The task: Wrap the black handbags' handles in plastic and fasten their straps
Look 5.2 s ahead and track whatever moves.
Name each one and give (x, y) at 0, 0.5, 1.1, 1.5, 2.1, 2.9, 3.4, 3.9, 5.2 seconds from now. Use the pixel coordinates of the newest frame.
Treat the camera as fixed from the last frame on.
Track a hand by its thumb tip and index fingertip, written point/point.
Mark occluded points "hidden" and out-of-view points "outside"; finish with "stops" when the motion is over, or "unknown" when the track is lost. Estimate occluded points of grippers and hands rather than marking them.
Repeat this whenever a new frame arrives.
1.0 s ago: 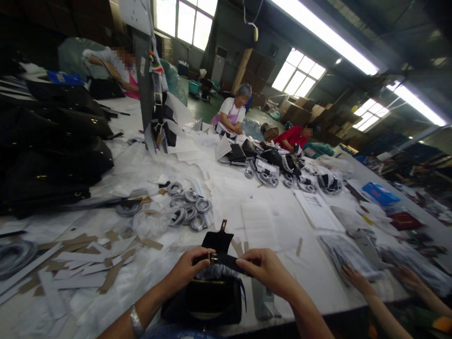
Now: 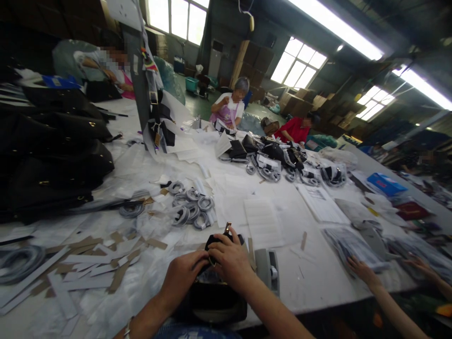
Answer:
black handbag with buckled strap: (215, 298) (210, 283) (212, 287) (217, 291) (216, 295) (210, 293) (205, 290) (205, 284) (207, 278)
translucent plastic handle sleeve: hidden hidden (221, 256) (232, 250) (259, 263) (247, 253) (247, 253) (247, 253) hidden
left hand: (208, 261)/(213, 258) (129, 284)/(133, 281) (209, 257)/(209, 260) (208, 268)/(211, 263) (207, 272)/(212, 258) (192, 273)/(196, 258) (177, 282)/(183, 268) (188, 259)/(190, 258) (198, 256)/(200, 256)
right hand: (209, 266)/(206, 256) (213, 259)/(213, 252) (218, 269)/(215, 242) (235, 253)/(232, 246) (220, 268)/(214, 254) (203, 268)/(201, 261) (207, 263)/(202, 258) (207, 253)/(202, 250) (225, 252)/(219, 245)

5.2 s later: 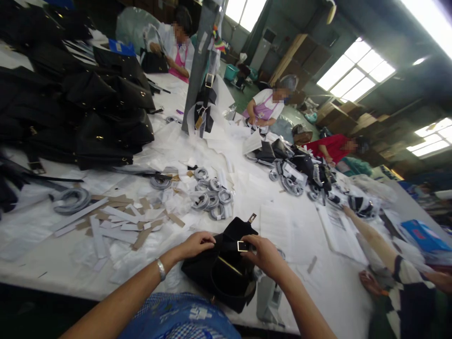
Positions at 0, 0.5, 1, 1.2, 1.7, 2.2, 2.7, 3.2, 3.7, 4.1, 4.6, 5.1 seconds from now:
black handbag with buckled strap: (222, 269) (229, 273) (234, 280) (236, 284) (233, 277) (223, 275) (225, 271) (226, 271) (227, 272) (227, 268) (228, 274) (230, 283)
translucent plastic handle sleeve: hidden hidden (264, 265) (266, 266) (280, 272) (288, 273) stops
left hand: (216, 246)/(216, 245) (225, 250)/(229, 248) (248, 259)/(248, 260) (253, 264)/(247, 266) (222, 250)/(225, 249) (213, 252)/(213, 250) (218, 248)/(218, 245) (220, 251)/(220, 249) (221, 253)/(221, 252) (218, 254)/(219, 252) (221, 249)/(224, 245) (222, 268)/(225, 257)
right hand: (245, 251)/(240, 243) (249, 257)/(244, 245) (266, 264)/(257, 257) (269, 264)/(258, 257) (281, 267)/(271, 255) (224, 267)/(222, 260) (222, 254)/(219, 258) (220, 256)/(219, 256) (221, 256)/(219, 255) (228, 267)/(224, 271) (245, 261)/(241, 265) (319, 264)/(299, 272)

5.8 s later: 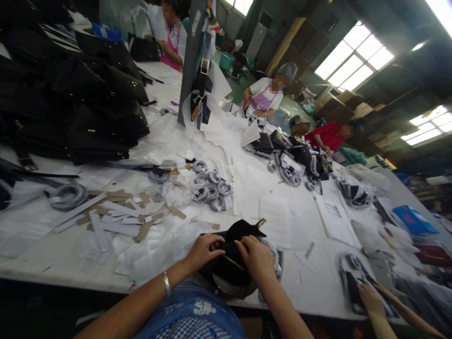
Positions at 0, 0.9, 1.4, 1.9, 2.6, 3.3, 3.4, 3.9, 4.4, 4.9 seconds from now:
right hand: (239, 242)/(242, 250) (229, 245)/(230, 253) (232, 243)/(231, 250) (230, 248)/(230, 256) (230, 246)/(229, 252) (230, 246)/(227, 254) (231, 246)/(228, 253) (230, 246)/(228, 255) (231, 249)/(230, 253) (222, 250)/(221, 244)

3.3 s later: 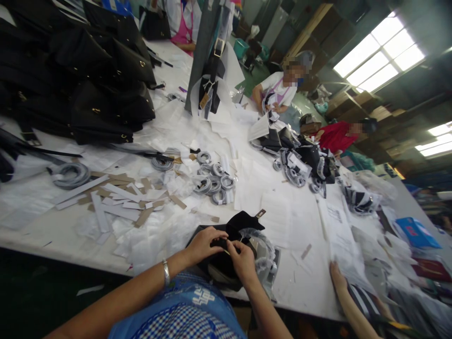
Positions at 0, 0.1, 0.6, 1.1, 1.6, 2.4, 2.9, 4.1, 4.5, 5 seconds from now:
left hand: (224, 250)/(229, 236) (224, 249)/(228, 234) (223, 245)/(226, 236) (223, 247)/(225, 236) (221, 239)/(223, 228) (189, 229)/(191, 225) (207, 246)/(210, 239) (210, 250)/(211, 249) (210, 250)/(213, 247) (211, 248)/(212, 245)
right hand: (229, 240)/(225, 247) (230, 240)/(226, 246) (229, 240)/(226, 248) (230, 243)/(229, 247) (221, 243)/(220, 237) (221, 251)/(221, 246) (212, 256)/(211, 255) (211, 257)/(210, 256) (214, 249)/(211, 252) (214, 251)/(212, 251)

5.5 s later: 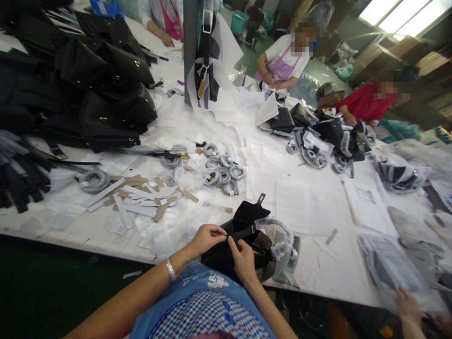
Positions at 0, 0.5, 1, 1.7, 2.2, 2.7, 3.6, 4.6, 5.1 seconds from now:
black handbag with buckled strap: (238, 245) (238, 245) (239, 246) (242, 245) (243, 248) (259, 250) (255, 267) (237, 262) (240, 266)
translucent plastic handle sleeve: (284, 235) (284, 235) (284, 235) (284, 235) (284, 235) (284, 235) (265, 251) (273, 248) (257, 250)
left hand: (226, 238)/(227, 235) (226, 238)/(225, 236) (226, 237)/(225, 239) (226, 241)/(224, 235) (227, 241)/(224, 238) (244, 231)/(248, 225) (251, 242)/(252, 243) (250, 251)/(254, 246) (226, 244)/(226, 247)
right hand: (230, 238)/(226, 241) (229, 238)/(230, 248) (229, 241)/(228, 249) (230, 241)/(227, 244) (228, 241)/(226, 239) (228, 248)/(224, 244) (261, 257)/(246, 253) (235, 257)/(236, 254) (291, 260)/(276, 244)

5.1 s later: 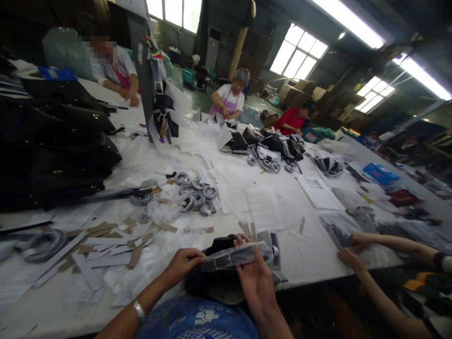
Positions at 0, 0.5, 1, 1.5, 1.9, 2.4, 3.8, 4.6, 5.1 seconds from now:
black handbag with buckled strap: (222, 271) (231, 276) (231, 274) (232, 272) (246, 254) (246, 236) (249, 265) stops
translucent plastic handle sleeve: (239, 255) (239, 257) (229, 250) (228, 258) (240, 234) (239, 229) (262, 264) stops
small clear plastic piece: hidden hidden hidden hidden hidden hidden (204, 284) (200, 259) (219, 314)
left hand: (207, 258)/(209, 261) (229, 261)/(225, 267) (217, 251)/(218, 254) (215, 253)/(204, 263) (235, 265)/(235, 246) (235, 257)/(233, 246) (241, 303)/(237, 300) (197, 244)/(196, 245) (215, 298)/(210, 305)
right hand: (256, 245)/(246, 239) (257, 254)/(248, 246) (261, 250)/(249, 244) (259, 254)/(255, 252) (267, 213)/(254, 213) (242, 257)/(238, 245) (243, 296)/(236, 289) unknown

